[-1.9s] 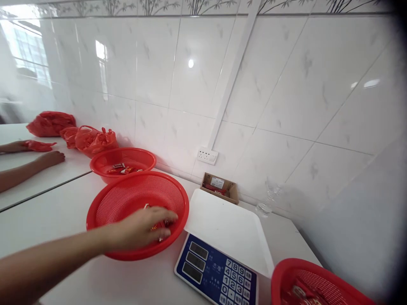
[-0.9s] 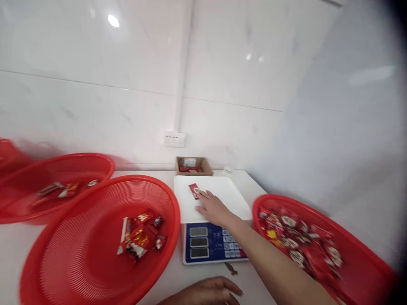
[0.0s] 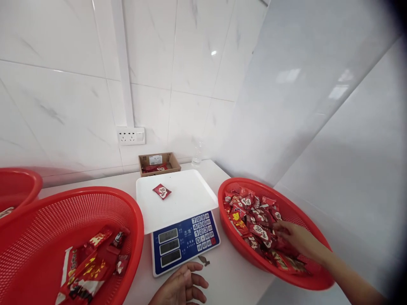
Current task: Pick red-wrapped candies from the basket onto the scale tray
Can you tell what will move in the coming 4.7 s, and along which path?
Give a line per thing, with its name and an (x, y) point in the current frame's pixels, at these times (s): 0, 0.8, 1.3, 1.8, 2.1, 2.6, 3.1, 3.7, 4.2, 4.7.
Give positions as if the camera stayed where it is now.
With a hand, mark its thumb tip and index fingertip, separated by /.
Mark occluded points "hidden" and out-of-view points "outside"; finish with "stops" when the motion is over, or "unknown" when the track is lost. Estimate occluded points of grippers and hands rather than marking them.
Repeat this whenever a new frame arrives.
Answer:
long red candy packet with white emblem: hidden (275, 213) (285, 203) (267, 215) (205, 252) (209, 242) (213, 224) (199, 211) (196, 211) (195, 209)
large red, yellow and white candy packet: hidden hidden (281, 225) (253, 243) (200, 292) (203, 300) (205, 300) (207, 296) (207, 292) (209, 286)
small red and gold candy: hidden hidden hidden (238, 227) (189, 268) (190, 273) (191, 273) stops
left hand: (189, 269)/(200, 268) (190, 272)/(200, 271) (191, 273)/(201, 272) (195, 282)/(204, 269) (189, 269)/(200, 255) (197, 278)/(200, 267) (198, 280)/(202, 268) (199, 285)/(203, 269) stops
right hand: (276, 231)/(270, 231) (269, 215)/(266, 207) (273, 200)/(276, 197) (254, 212)/(255, 205) (196, 253)/(197, 242) (207, 249)/(206, 230) (213, 229)/(212, 216) (202, 214)/(201, 203) (199, 214)/(199, 202) (197, 212)/(198, 200)

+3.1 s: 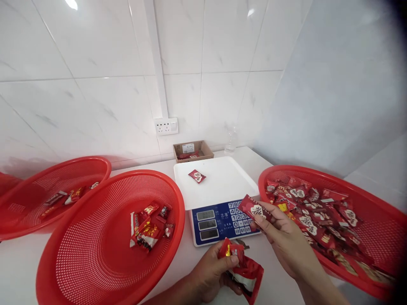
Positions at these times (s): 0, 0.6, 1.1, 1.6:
long red candy packet with white emblem: (254, 209) (238, 195) (235, 194) (234, 193)
large red, yellow and white candy packet: (247, 275) (248, 273) (249, 270) (251, 265)
right hand: (256, 213)/(253, 202) (243, 197)/(240, 187) (239, 196)/(237, 186) (237, 194)/(236, 185)

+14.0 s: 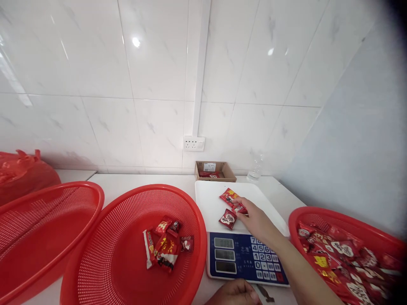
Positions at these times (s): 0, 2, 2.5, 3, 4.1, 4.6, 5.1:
dark red candy packet with white lettering: hidden hidden hidden hidden hidden outside (255, 289)
left hand: (257, 294)/(257, 303) (254, 284)/(253, 296) (257, 286)/(254, 296) (259, 289)/(254, 296) (256, 285)/(252, 295) outside (237, 266)/(249, 293)

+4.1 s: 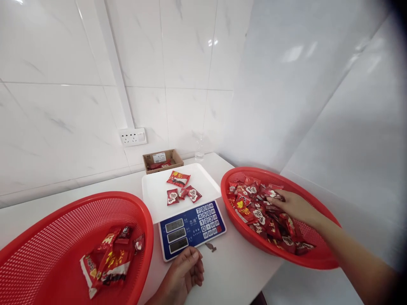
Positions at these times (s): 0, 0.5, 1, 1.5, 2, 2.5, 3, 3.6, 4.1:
dark red candy packet with white lettering: hidden (209, 265) (197, 254) (187, 197) (184, 192) stops
red candy packet with white patterned edge: hidden hidden hidden hidden hidden hidden hidden (195, 240) (200, 253)
left hand: (198, 250)/(199, 258) (202, 269)/(208, 271) (182, 244)/(197, 258) (182, 242)/(198, 256) (184, 240)/(196, 254) (186, 240)/(197, 254) (185, 241)/(197, 254) (190, 252)/(197, 251) (192, 251)/(203, 259)

